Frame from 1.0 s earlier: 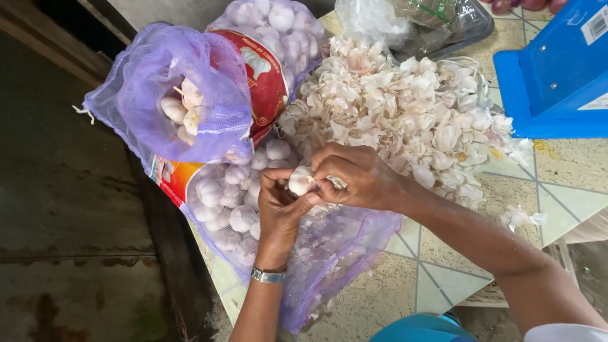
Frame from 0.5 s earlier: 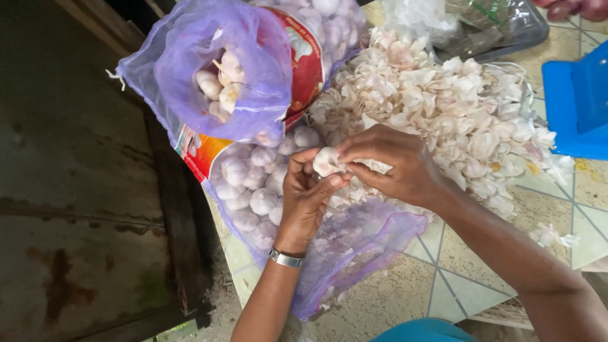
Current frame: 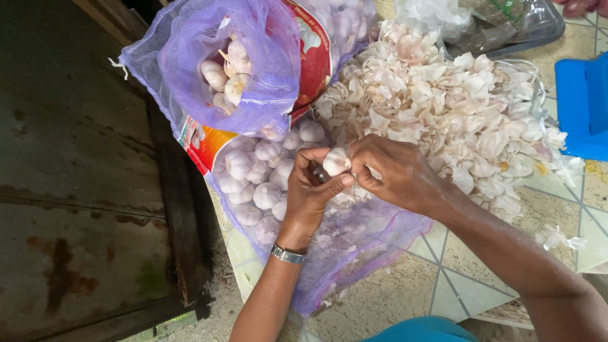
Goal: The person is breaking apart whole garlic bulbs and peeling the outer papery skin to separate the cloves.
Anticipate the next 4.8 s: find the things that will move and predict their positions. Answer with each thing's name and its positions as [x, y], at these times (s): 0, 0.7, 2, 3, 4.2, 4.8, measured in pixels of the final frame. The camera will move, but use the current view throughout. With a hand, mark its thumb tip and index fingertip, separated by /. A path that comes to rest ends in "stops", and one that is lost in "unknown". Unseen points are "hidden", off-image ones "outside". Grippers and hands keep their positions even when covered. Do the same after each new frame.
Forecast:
white garlic bulb: [336, 161] [342, 160] [343, 147] [205, 77] [240, 66] [240, 66]
purple mesh garlic sack with orange label: [277, 196] [277, 196] [277, 196] [277, 196] [277, 196] [272, 183]
left hand: [348, 177]/[327, 152] [348, 177]/[333, 140] [334, 164]/[324, 140] [292, 159]/[292, 144] [251, 192]/[246, 176] [305, 232]/[307, 210]
right hand: [354, 158]/[353, 171] [357, 167]/[338, 146] [360, 133]/[340, 131] [208, 72]/[214, 58] [309, 143]/[310, 143] [334, 233]/[312, 239]

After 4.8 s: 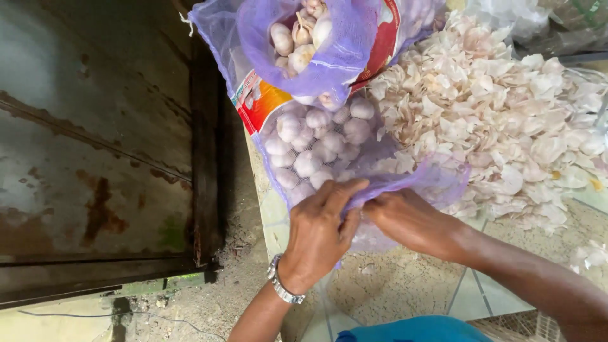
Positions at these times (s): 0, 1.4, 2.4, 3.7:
white garlic bulb: hidden hidden [377, 113] [379, 134]
left hand: [354, 203]/[363, 180] [369, 176]/[390, 169] [368, 128]/[362, 106] [387, 151]/[366, 124]
right hand: [375, 213]/[353, 215] [383, 201]/[359, 172] [377, 130]/[389, 113] [391, 129]/[389, 129]

